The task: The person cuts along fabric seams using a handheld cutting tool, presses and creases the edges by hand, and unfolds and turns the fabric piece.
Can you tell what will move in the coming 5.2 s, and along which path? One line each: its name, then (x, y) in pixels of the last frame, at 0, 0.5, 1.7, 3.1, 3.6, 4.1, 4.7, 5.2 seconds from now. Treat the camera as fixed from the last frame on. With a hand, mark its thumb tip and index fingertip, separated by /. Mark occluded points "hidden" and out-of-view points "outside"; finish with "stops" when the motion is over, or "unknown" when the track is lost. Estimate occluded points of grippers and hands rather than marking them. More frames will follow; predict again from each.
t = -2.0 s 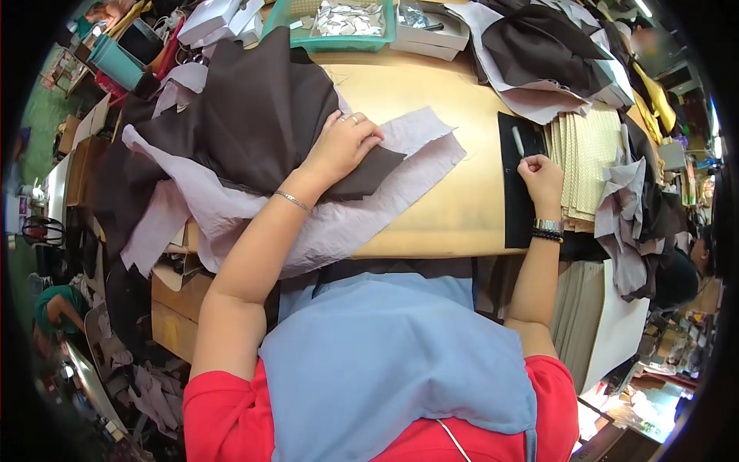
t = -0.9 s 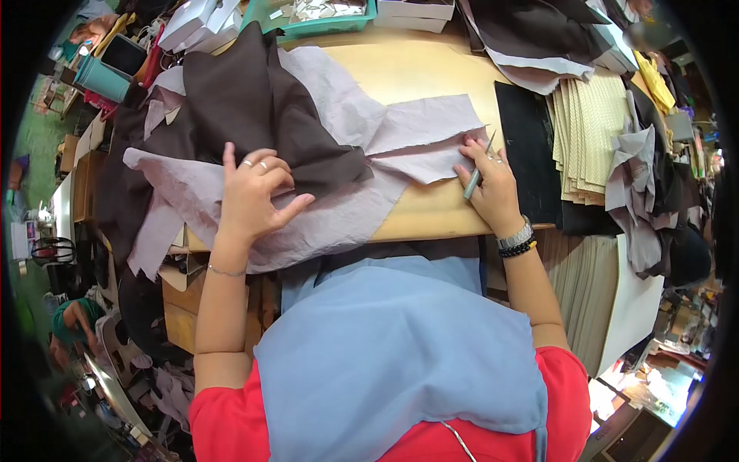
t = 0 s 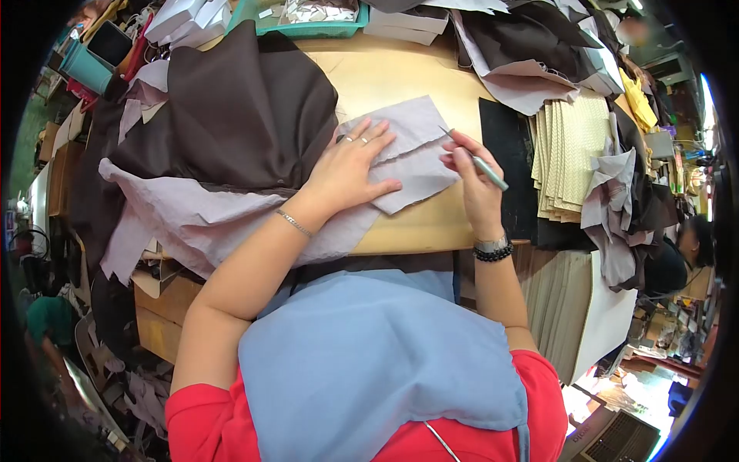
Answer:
grey-handled cutting tool: (479, 164) (440, 164) (429, 168) (460, 151) (462, 149) (470, 141) (488, 122) (488, 138)
right hand: (458, 147)/(449, 136) (413, 163)/(411, 159) (406, 167)/(406, 163) (437, 152)/(441, 149) (438, 148)/(442, 146) (453, 140)/(456, 138) (473, 123)/(477, 121) (462, 139)/(469, 132)

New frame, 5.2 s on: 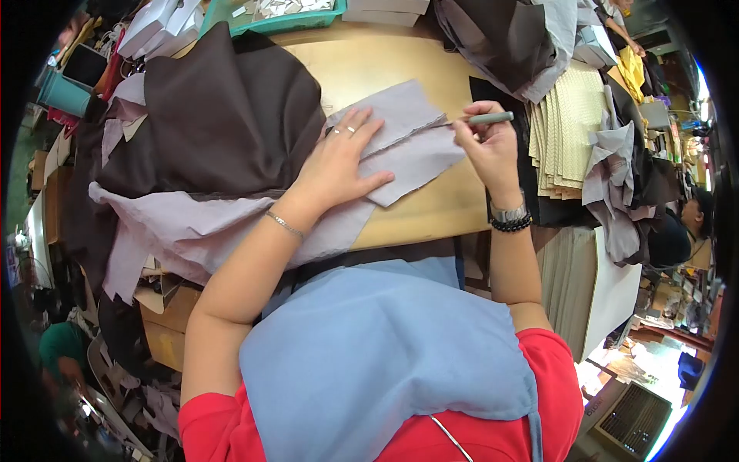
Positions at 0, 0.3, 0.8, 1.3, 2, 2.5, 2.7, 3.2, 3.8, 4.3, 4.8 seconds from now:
grey-handled cutting tool: (482, 119) (448, 144) (426, 142) (428, 141) (411, 141) (410, 145) (409, 145) (406, 147) (391, 147) (411, 143) (399, 153)
left hand: (387, 175)/(379, 123) (372, 186)/(371, 138) (373, 187)/(372, 138) (375, 187)/(374, 137) (376, 188)/(372, 134) (376, 187)/(373, 134) (376, 188)/(375, 134) (377, 188)/(374, 134) (350, 194)/(347, 148) (350, 195)/(350, 146) unknown
right hand: (454, 122)/(462, 114) (425, 146)/(427, 141) (404, 146)/(407, 142) (404, 144)/(408, 140) (394, 150)/(396, 146) (390, 151)/(396, 145) (389, 149)/(396, 144) (385, 153)/(390, 148) (373, 156)/(377, 152) (388, 150)/(390, 148) (378, 158)/(386, 154)

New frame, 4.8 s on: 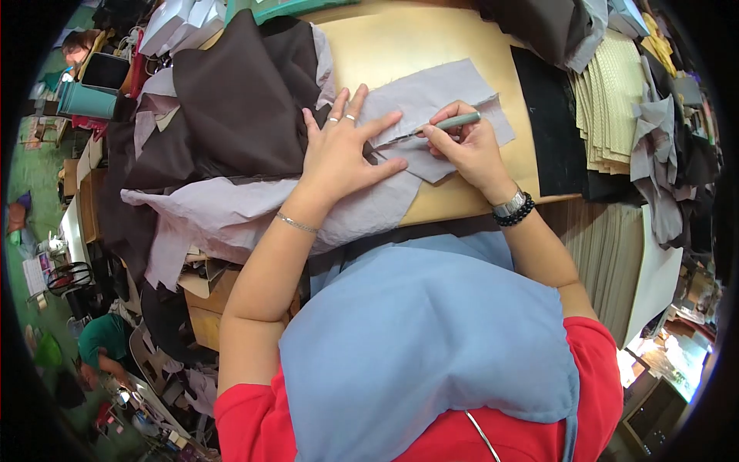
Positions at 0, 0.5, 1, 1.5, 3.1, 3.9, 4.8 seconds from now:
grey-handled cutting tool: (448, 124) (450, 123) (448, 124) (434, 127) (438, 127) (438, 127) (510, 102)
right hand: (427, 130)/(435, 125) (426, 128)/(434, 124) (425, 129)/(433, 126) (415, 131)/(420, 129) (416, 132)/(424, 129) (414, 133)/(422, 129) (515, 98)/(523, 74)

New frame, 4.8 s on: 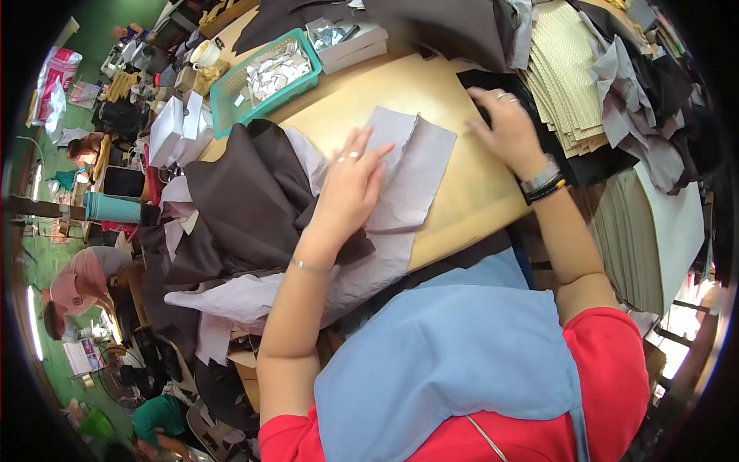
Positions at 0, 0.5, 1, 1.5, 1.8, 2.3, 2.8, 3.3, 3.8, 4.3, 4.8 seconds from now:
grey-handled cutting tool: (465, 131) (490, 111) stops
brown and lilac sewn fabric piece: (294, 231) (299, 227) (290, 225) (290, 223) (290, 224) (290, 224) (291, 225) (286, 219) stops
left hand: (386, 170)/(385, 141) (374, 153)/(387, 134) (374, 159)/(390, 143) (371, 162)/(392, 150) (375, 160)/(390, 148) (373, 162)/(396, 150) (375, 162)/(394, 144) (381, 166)/(400, 150) (383, 162)/(397, 147) stops
right hand: (471, 125)/(470, 98) (421, 171)/(413, 146) (416, 163)/(401, 145) (417, 163)/(405, 144) (414, 163)/(401, 145) (414, 164)/(405, 146) (413, 162)/(407, 141) (412, 156)/(408, 131) (414, 158)/(408, 130) (411, 154)/(406, 121) (411, 152)/(411, 121)

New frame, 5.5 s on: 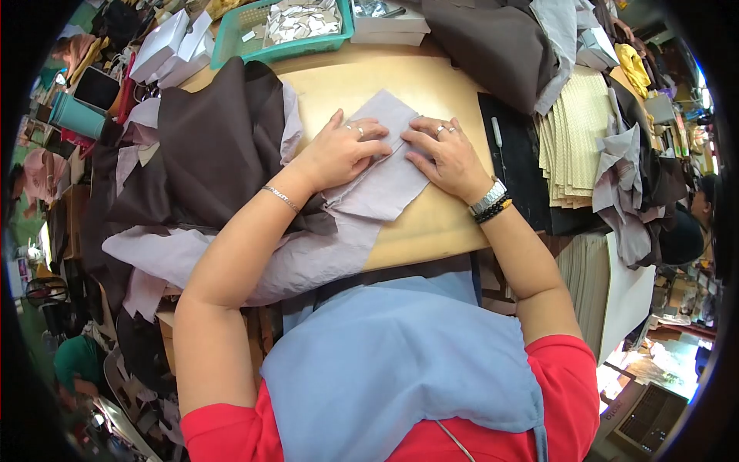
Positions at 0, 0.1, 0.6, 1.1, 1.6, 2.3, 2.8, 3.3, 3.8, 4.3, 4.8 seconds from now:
brown and lilac sewn fabric piece: (263, 181) (262, 182) (263, 188) (263, 193) (260, 197) (260, 197) (263, 197) (262, 199) (257, 201) (269, 206) (275, 211)
left hand: (367, 158)/(386, 152) (362, 162)/(381, 156) (347, 181)/(363, 176) (328, 203)/(344, 196) (316, 219)/(332, 208) (314, 220)/(330, 210) (310, 221)/(330, 210) (308, 222)/(330, 210) (313, 225)/(328, 214) (322, 219)/(330, 206) (347, 154)/(330, 139)
right hand: (412, 156)/(407, 135) (411, 156)/(405, 137) (410, 168)/(389, 152) (397, 187)/(373, 167) (384, 204)/(357, 184) (384, 207)/(359, 186) (431, 132)/(418, 115) (387, 192)/(384, 147) (358, 245)/(346, 210) (411, 148)/(417, 122) (458, 180)/(469, 149)

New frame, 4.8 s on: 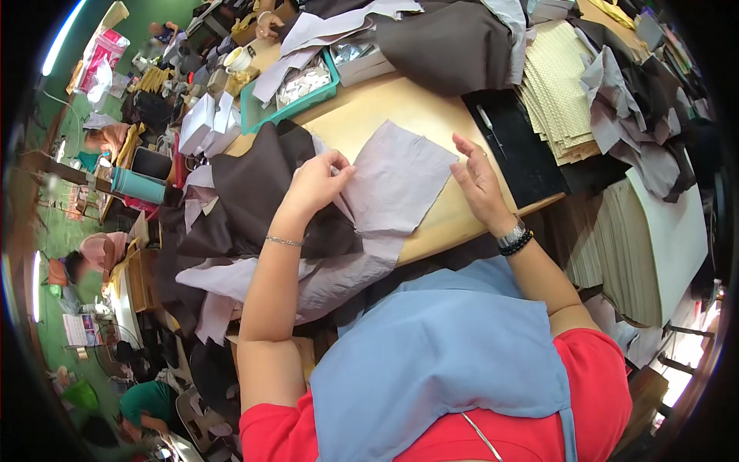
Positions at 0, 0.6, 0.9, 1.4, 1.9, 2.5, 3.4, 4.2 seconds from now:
brown and lilac sewn fabric piece: (312, 229) (317, 227) (321, 225) (321, 223) (321, 218) (317, 220) (305, 192) (319, 209)
left hand: (356, 173)/(344, 166) (398, 145)/(386, 136) (400, 155)/(394, 144) (400, 142)/(399, 140) (402, 175)/(402, 170) (391, 190)/(396, 192) (119, 24)/(130, 22) (286, 263)/(270, 246)
right hand: (447, 166)/(452, 137) (425, 154)/(426, 120) (428, 146)/(433, 114) (425, 150)/(423, 148) (430, 167)/(430, 163) (427, 188)/(424, 182) (376, 218)/(375, 181) (417, 185)/(413, 170)

